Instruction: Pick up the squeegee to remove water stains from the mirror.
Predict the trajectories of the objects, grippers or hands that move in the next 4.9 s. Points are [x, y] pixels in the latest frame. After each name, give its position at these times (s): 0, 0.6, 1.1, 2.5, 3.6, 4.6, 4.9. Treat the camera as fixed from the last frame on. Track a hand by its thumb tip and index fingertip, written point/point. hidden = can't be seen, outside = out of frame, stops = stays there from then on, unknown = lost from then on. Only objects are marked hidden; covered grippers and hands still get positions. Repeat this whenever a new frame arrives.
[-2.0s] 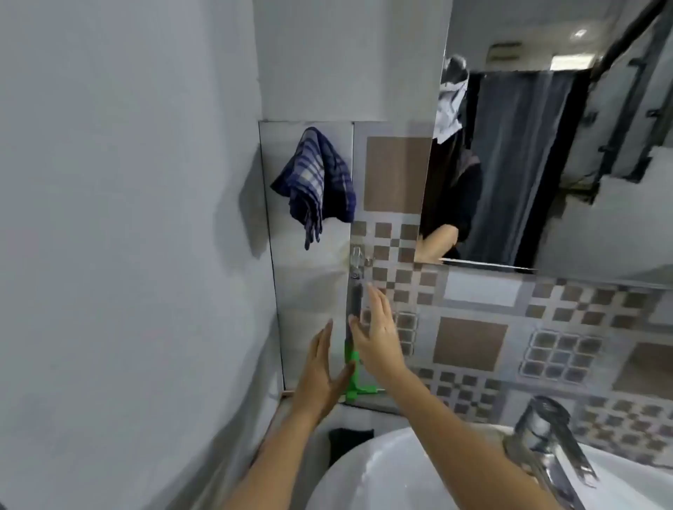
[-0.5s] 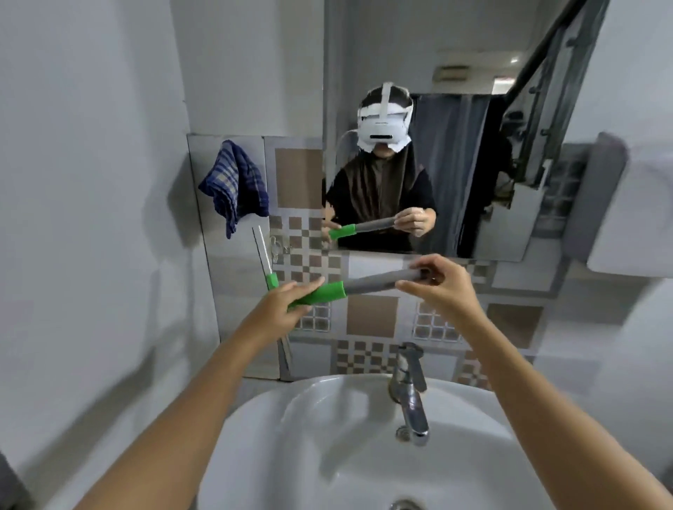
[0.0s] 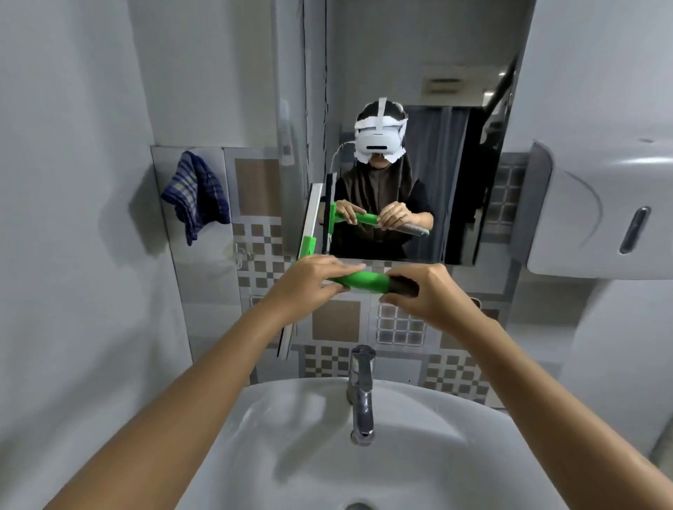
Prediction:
green and gray squeegee: [363, 281] [366, 49] outside outside outside [397, 23] [318, 51]
left hand: [346, 283]/[363, 255] [309, 78]/[310, 40] [326, 142]/[286, 93] [328, 146]/[286, 96] [325, 146]/[283, 95] [329, 151]/[291, 103] [319, 142]/[287, 105]
right hand: [382, 298]/[382, 279] [400, 64]/[391, 33] outside outside [488, 3]/outside [378, 62]/[414, 42] [315, 93]/[345, 66]

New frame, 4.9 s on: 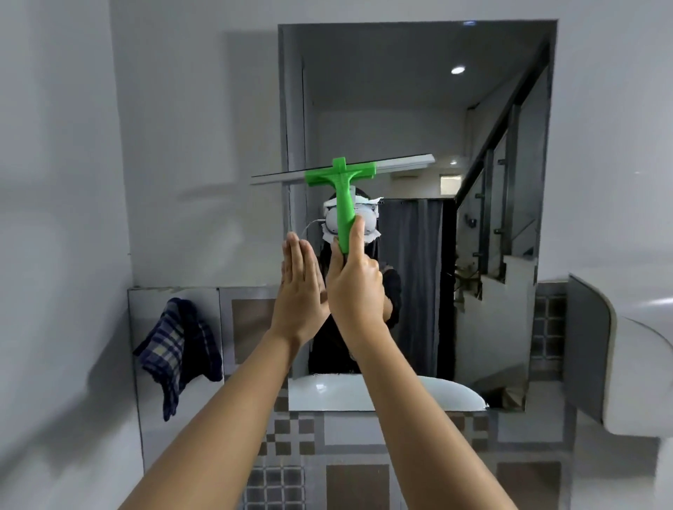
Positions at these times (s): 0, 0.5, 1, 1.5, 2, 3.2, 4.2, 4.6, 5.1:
green and gray squeegee: [345, 205] [370, 217] [440, 232] [474, 264] [472, 304] [363, 305] [397, 311] [437, 310] [484, 332]
left hand: [337, 285]/[299, 244] [349, 317]/[311, 274] [354, 320]/[311, 283] [354, 322]/[314, 284] [353, 323]/[313, 287] [344, 364]/[315, 325] [353, 388]/[307, 354] [329, 317]/[302, 282] [336, 246]/[305, 218]
right hand: [337, 240]/[368, 211] [381, 247]/[390, 207] [461, 254]/[458, 213] [487, 298]/[493, 262] [465, 336]/[486, 309] [358, 340]/[384, 310] [426, 344]/[427, 311] [467, 344]/[468, 310] [505, 378]/[509, 335]

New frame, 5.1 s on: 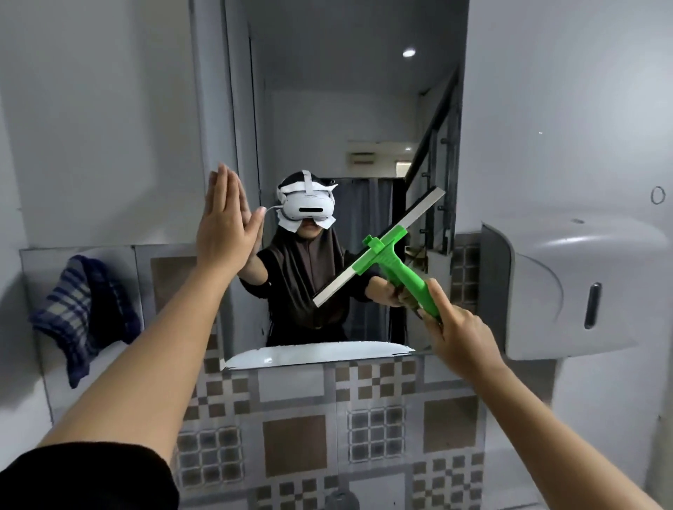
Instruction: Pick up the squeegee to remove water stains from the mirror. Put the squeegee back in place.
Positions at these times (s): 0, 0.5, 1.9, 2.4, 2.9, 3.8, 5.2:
green and gray squeegee: [406, 278] [402, 313] [299, 386] [297, 419] [272, 407] [143, 471] outside
left hand: [260, 197]/[228, 169] [258, 210]/[228, 170] [252, 284]/[237, 240] [245, 316]/[240, 272] [258, 379]/[270, 343] outside/[121, 471] outside/[130, 504]
right hand: [424, 319]/[427, 278] [392, 349]/[415, 320] [276, 425]/[306, 394] [281, 466]/[305, 428] [266, 459]/[287, 411] [167, 457]/[212, 415] [136, 503]/[156, 454]

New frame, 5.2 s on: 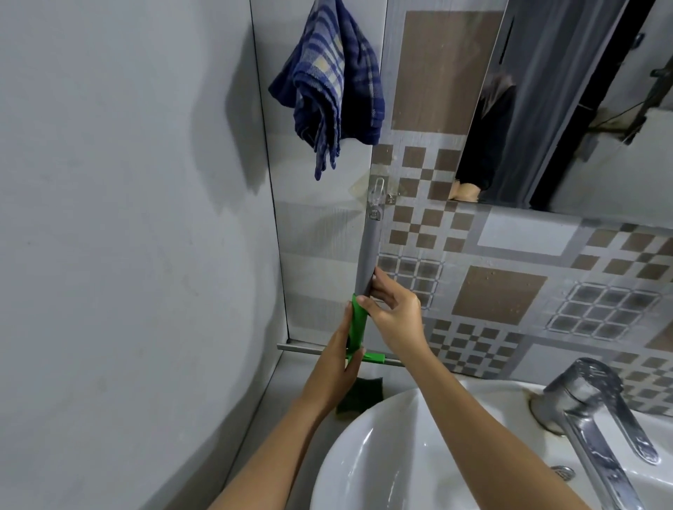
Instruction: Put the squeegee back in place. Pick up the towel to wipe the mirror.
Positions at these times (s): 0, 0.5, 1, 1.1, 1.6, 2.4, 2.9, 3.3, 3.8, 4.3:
blue plaid towel: [328, 84] [328, 84] [328, 84] [328, 84] [361, 76] [521, 44] [568, 226] [645, 219] [643, 261] outside
left hand: [370, 344]/[351, 300] [360, 331]/[347, 292] [296, 181]/[289, 157] [287, 48]/[281, 22] [337, 57]/outside outside [660, 161]/outside outside [661, 206]/outside outside
right hand: [359, 301]/[369, 266] [354, 296]/[370, 263] [376, 197]/[387, 171] [387, 93]/[397, 69] outside outside outside outside outside outside

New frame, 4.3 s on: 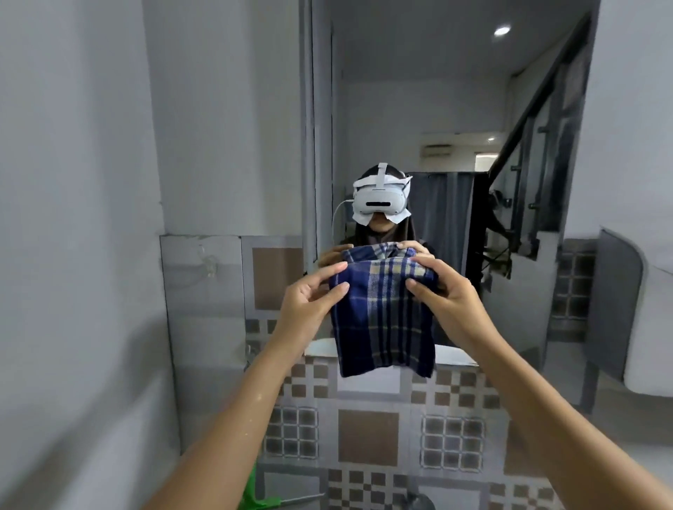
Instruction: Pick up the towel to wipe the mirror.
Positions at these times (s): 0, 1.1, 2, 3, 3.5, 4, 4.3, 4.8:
blue plaid towel: [386, 315] [397, 151] [400, 60] [428, 107] [394, 166] [452, 208] [370, 251] [474, 299]
left hand: [348, 285]/[350, 262] [384, 125]/[366, 77] [345, 165]/[326, 130] [312, 69]/[310, 30] [316, 68]/[315, 33] [355, 119]/[355, 81] [350, 134]/[346, 96] [354, 199]/[352, 162]
right hand: [406, 280]/[404, 260] [452, 94]/[447, 82] [342, 48]/outside [382, 74]/[417, 36] [348, 192]/[342, 153] [415, 172]/[457, 152] [334, 268]/[329, 232] [442, 263]/[481, 254]

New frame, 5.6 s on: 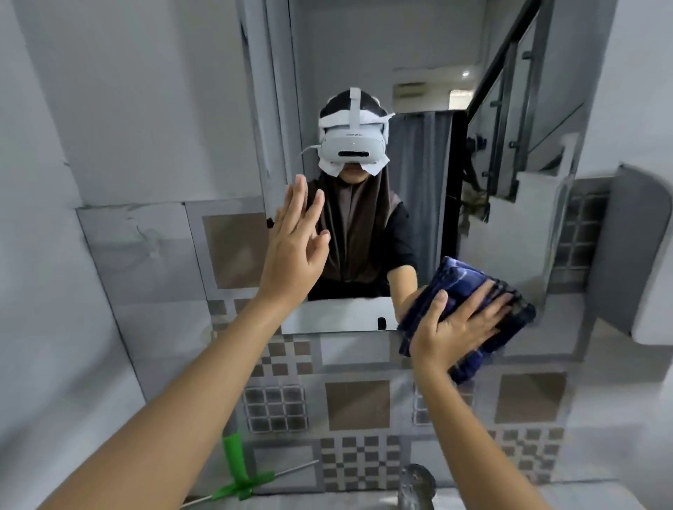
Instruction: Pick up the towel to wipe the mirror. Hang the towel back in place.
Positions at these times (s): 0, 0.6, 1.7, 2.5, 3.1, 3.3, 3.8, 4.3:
blue plaid towel: [466, 319] [326, 302] [209, 489] [206, 489] [134, 261] [141, 271] [132, 281] [138, 283]
left hand: [323, 233]/[318, 192] [272, 277]/[271, 267] [200, 396]/[218, 385] [183, 412]/[190, 414] [102, 205]/[115, 198] [103, 213]/[117, 206] [112, 234]/[126, 229] [121, 254]/[134, 238]
right hand: [439, 289]/[480, 281] [280, 292]/[314, 263] [237, 410]/[222, 427] [222, 392]/[228, 398] [158, 202]/[161, 207] [176, 215]/[163, 220] [139, 226]/[144, 224] [145, 248]/[143, 251]

